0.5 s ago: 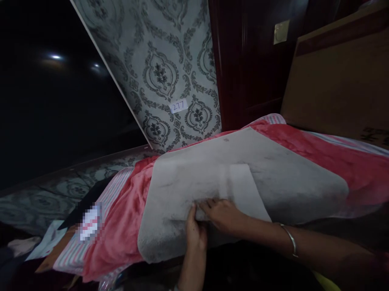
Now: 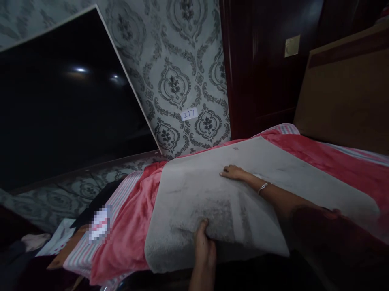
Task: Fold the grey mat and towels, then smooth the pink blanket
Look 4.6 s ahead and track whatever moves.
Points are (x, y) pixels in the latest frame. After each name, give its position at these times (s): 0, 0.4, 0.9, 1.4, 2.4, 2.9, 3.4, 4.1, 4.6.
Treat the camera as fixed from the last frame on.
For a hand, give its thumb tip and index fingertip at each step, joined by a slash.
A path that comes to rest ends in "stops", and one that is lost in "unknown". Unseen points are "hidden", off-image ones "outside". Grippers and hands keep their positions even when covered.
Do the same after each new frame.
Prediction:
grey towel with white striped border: (226, 209) (221, 208) (219, 211) (220, 210) (218, 187) (222, 184) (220, 189) stops
left hand: (206, 219)/(202, 212) (206, 221)/(204, 215) (205, 221)/(203, 217) (205, 222)/(203, 218) (189, 187)/(186, 185) (199, 191)/(186, 183) (194, 200)/(185, 192) (195, 203)/(186, 191) (194, 196)/(188, 184)
right hand: (220, 174)/(223, 172) (211, 179)/(213, 176) (211, 181)/(210, 180) (213, 182)/(210, 183) (228, 170)/(228, 171) (237, 180)/(237, 176) (243, 190)/(239, 187) (244, 190)/(242, 179) (238, 185)/(233, 175)

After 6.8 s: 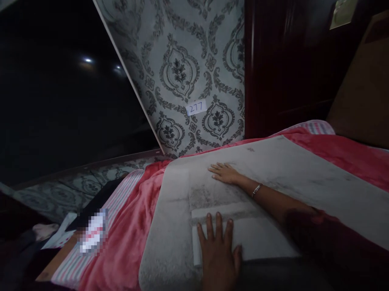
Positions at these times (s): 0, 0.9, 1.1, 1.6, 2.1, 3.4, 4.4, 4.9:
grey towel with white striped border: (225, 202) (225, 202) (225, 202) (225, 202) (225, 202) (233, 206) (232, 203) (230, 204)
left hand: (242, 248)/(232, 221) (233, 258)/(228, 233) (231, 258)/(227, 233) (232, 258)/(228, 233) (232, 256)/(228, 232) (197, 241)/(196, 232) (233, 237)/(229, 224) (188, 230)/(192, 220)
right hand: (212, 177)/(208, 170) (195, 199)/(188, 192) (191, 185)/(187, 180) (190, 177)/(187, 172) (202, 205)/(194, 195) (273, 219)/(261, 202) (265, 245)/(242, 217) (267, 240)/(241, 217)

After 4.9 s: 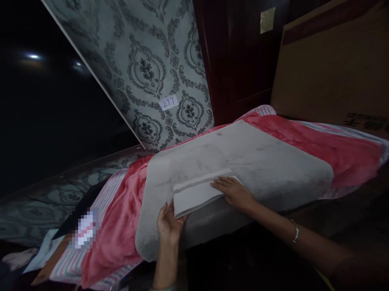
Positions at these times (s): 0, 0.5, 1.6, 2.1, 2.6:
grey towel with white striped border: (202, 178) (201, 179) (206, 186) stops
right hand: (228, 195)/(210, 185) (230, 193)/(212, 185) (227, 166)/(223, 161) (221, 167)/(217, 166) (220, 166)/(215, 164)

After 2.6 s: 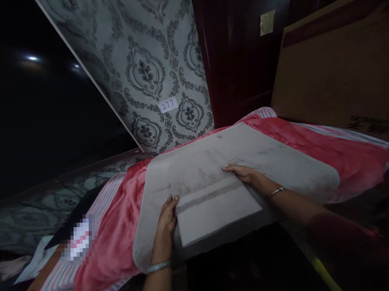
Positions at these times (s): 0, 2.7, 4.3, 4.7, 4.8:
left hand: (181, 197)/(178, 195) (182, 200)/(172, 189) stops

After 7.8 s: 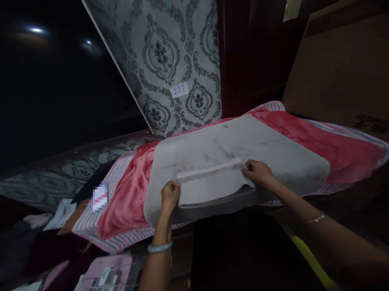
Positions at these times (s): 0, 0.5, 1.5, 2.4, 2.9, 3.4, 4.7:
left hand: (181, 184)/(177, 190) (178, 175)/(180, 185) (183, 185)/(183, 190) (185, 173)/(182, 165) (196, 178)/(190, 168) (181, 186)/(176, 178) (180, 202)/(179, 201)
right hand: (240, 171)/(244, 172) (240, 165)/(244, 173) (245, 174)/(245, 181) (232, 164)/(229, 156) (225, 172)/(223, 162) (241, 171)/(238, 162) (239, 210)/(236, 207)

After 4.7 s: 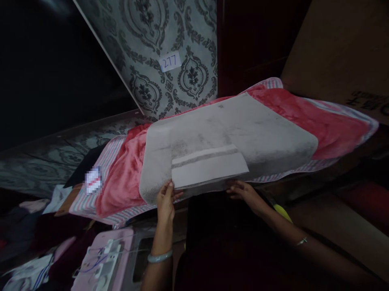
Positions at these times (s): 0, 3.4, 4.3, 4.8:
right hand: (229, 186)/(227, 184) (233, 137)/(233, 130) (213, 144)/(213, 135) (213, 144)/(213, 135)

